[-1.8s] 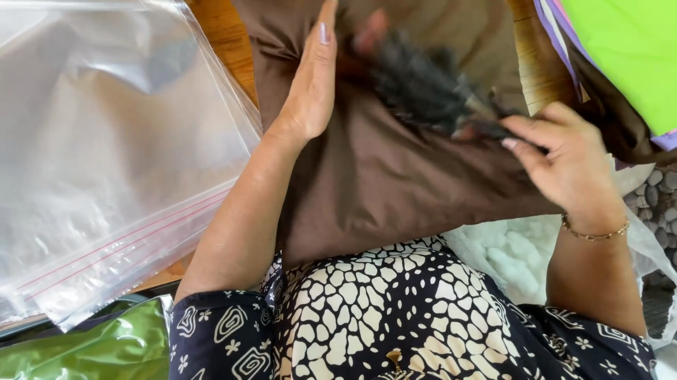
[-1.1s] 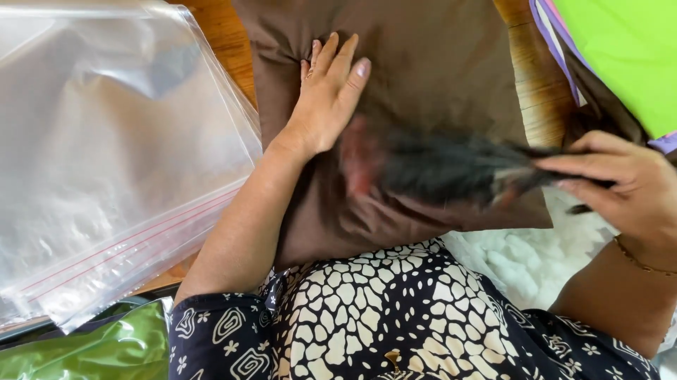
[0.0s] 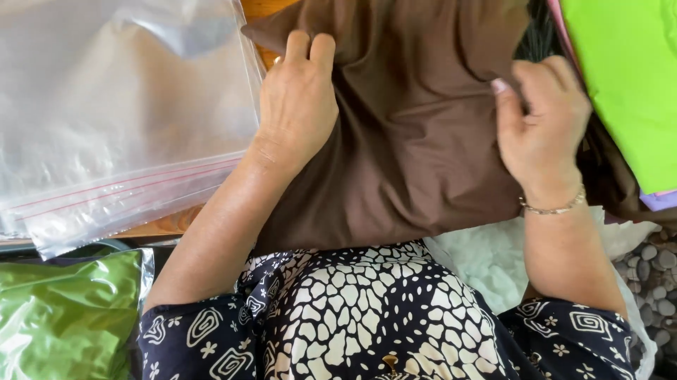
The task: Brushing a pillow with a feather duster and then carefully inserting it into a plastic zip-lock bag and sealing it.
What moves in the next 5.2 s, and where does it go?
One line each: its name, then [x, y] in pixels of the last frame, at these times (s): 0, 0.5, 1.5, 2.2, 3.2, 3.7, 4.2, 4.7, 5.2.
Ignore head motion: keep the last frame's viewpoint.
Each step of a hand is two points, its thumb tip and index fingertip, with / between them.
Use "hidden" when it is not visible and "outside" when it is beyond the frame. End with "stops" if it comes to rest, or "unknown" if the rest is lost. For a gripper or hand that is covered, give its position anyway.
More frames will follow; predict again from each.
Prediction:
brown pillow: [400, 116] [406, 94] [387, 122] [406, 112] [395, 124] [387, 134] [385, 139] [384, 140] [400, 119]
black and red feather duster: [540, 37] [540, 37] [540, 37] [540, 37] [540, 37] [540, 37] [540, 37] [540, 37] [545, 63]
left hand: [308, 81]/[320, 64] [401, 174]/[392, 125] [321, 105]/[322, 105] [298, 118]/[323, 108] [382, 151]/[369, 104] [388, 83]/[381, 37] [396, 97]/[393, 52] [385, 94]/[364, 64] [425, 103]/[414, 47]
right hand: [502, 81]/[512, 76] [414, 178]/[427, 126] [425, 249]/[421, 220] [528, 114]/[557, 110] [456, 116]/[476, 96] [404, 91]/[411, 51] [397, 77]/[402, 53] [399, 75]/[408, 77] [549, 118]/[569, 128]

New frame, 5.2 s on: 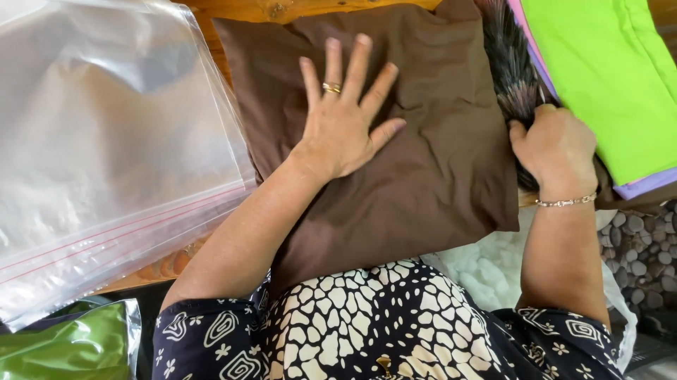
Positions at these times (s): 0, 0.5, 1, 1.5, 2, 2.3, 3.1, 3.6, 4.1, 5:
brown pillow: [379, 137] [382, 141] [372, 138] [380, 135] [437, 117] [420, 108] [388, 108] [388, 112] [390, 123] [396, 124]
black and red feather duster: [513, 69] [382, 103] [416, 62] [498, 62] [440, 142] [492, 130] [357, 154] [335, 84] [461, 84] [413, 127]
left hand: [401, 120]/[384, 65] [357, 102]/[316, 28] [378, 104]/[342, 42] [401, 153]/[350, 95] [420, 74]/[433, 65] [440, 160]/[423, 94] [428, 183]/[414, 139] [431, 192]/[427, 138] [401, 131]/[397, 102] [431, 202]/[436, 160]
right hand: [521, 117]/[541, 124] [475, 176]/[459, 145] [481, 147]/[461, 110] [487, 132]/[504, 114] [462, 241]/[468, 212] [510, 219]/[516, 195] [448, 159]/[429, 146] [432, 132]/[416, 112] [475, 152]/[500, 133] [489, 190]/[487, 164]

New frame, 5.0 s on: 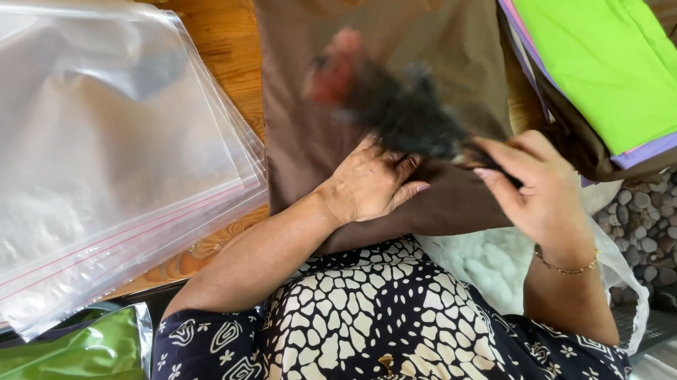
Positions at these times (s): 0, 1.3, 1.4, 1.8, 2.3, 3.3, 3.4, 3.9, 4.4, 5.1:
brown pillow: [386, 111] [382, 126] [391, 129] [400, 133] [395, 124] [403, 136] [403, 140] [385, 86] [422, 68] [374, 120]
black and red feather duster: [402, 111] [440, 93] [416, 140] [382, 141] [320, 151] [455, 63] [431, 59] [369, 89] [430, 65] [469, 82]
left hand: [426, 185]/[429, 144] [430, 187]/[408, 141] [429, 193]/[405, 159] [424, 206]/[425, 155] [421, 203]/[416, 161] [366, 129]/[328, 78] [351, 125]/[340, 87] [400, 164]/[383, 117] [394, 167]/[398, 145] [407, 177]/[405, 129]
right hand: [482, 168]/[478, 142] [480, 177]/[482, 168] [481, 195]/[478, 180] [475, 144]/[458, 134] [406, 143]/[385, 126] [472, 136]/[495, 114] [480, 124]/[488, 104] [430, 153]/[418, 128] [487, 142]/[485, 121] [500, 154]/[496, 139]

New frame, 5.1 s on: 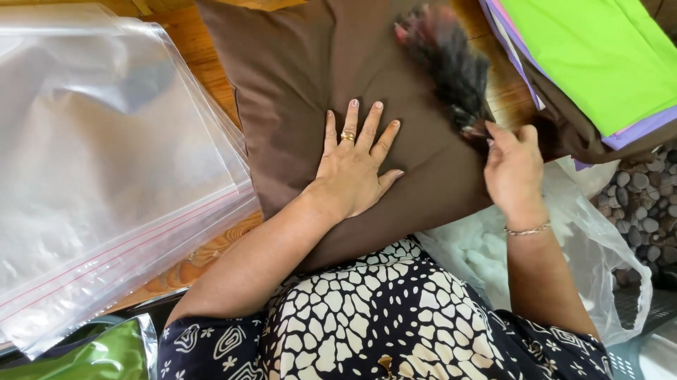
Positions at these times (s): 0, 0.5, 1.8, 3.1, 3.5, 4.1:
brown pillow: [362, 116] [357, 121] [353, 116] [373, 104] [320, 177] [320, 177]
black and red feather duster: [455, 72] [431, 63] [483, 20] hidden hidden hidden
clear plastic zip-lock bag: [111, 164] [111, 164] [111, 164] [111, 164] [111, 164] [126, 185]
left hand: [400, 171]/[394, 123] [403, 170]/[395, 120] [378, 130]/[350, 81] [366, 169]/[345, 125] [259, 189]/[263, 174] [190, 203]/[187, 216]
right hand: [492, 142]/[486, 127] [477, 134]/[467, 107] [424, 62]/[453, 30] [445, 107]/[467, 63] unknown

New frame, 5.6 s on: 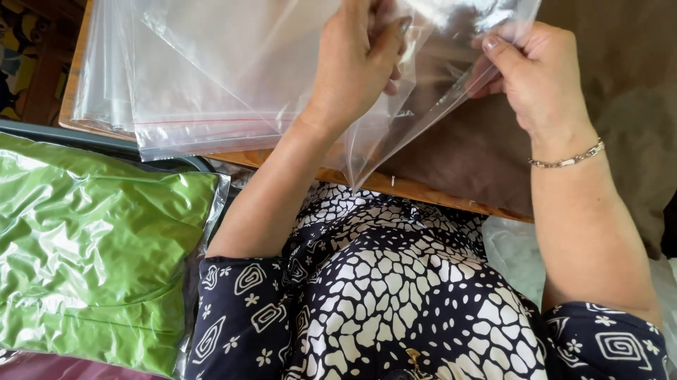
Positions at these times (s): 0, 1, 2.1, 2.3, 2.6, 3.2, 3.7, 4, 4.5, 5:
brown pillow: [534, 116] [553, 84] [586, 127] [566, 133] [602, 127] [589, 123] [606, 142] [638, 92] outside outside
clear plastic zip-lock bag: [338, 58] [285, 10] [282, 35] [277, 46] [285, 50] [281, 47] [276, 44] [290, 46] [321, 37] [321, 51]
left hand: [405, 21]/[387, 39] [478, 108]/[452, 25] [447, 86]/[458, 41] [448, 87]/[455, 40] [455, 92]/[466, 40] [437, 68]/[459, 19] [436, 49]/[431, 1] [445, 47]/[454, 48] [483, 15]/[482, 12] [478, 104]/[469, 98]
right hand: [481, 38]/[471, 48] [586, 27]/outside [542, 195]/[597, 151] [636, 218]/[642, 216] [569, 211]/[636, 157] [516, 197]/[542, 134] outside outside outside outside

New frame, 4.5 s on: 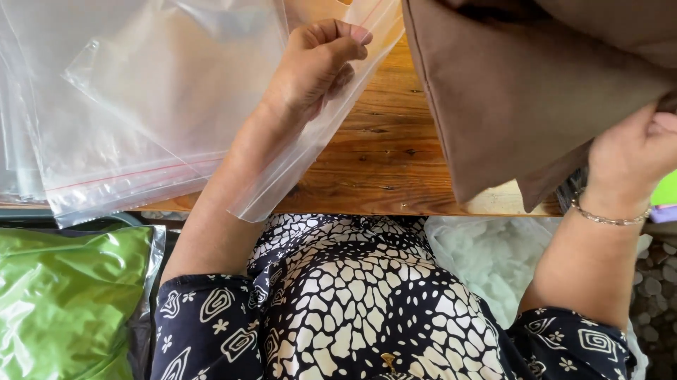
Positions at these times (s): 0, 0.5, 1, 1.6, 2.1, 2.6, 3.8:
brown pillow: [540, 74] [536, 96] [487, 153] [471, 157] [496, 154] [504, 137] [447, 142]
clear plastic zip-lock bag: [233, 79] [243, 90] [237, 91] [325, 72] [347, 79] [392, 66] [382, 77]
left hand: [364, 47]/[362, 45] [392, 119]/[384, 114] [381, 52]/[370, 72] [441, 66]/[476, 34] [448, 112]/[472, 93] [468, 118]/[481, 121] [501, 93]/[497, 22]
right hand: [658, 104]/[632, 112] [639, 106]/[656, 85] [540, 165]/[493, 128] [509, 178]/[465, 153] [521, 158]/[518, 102] [536, 129]/[510, 92] [514, 192]/[525, 117]

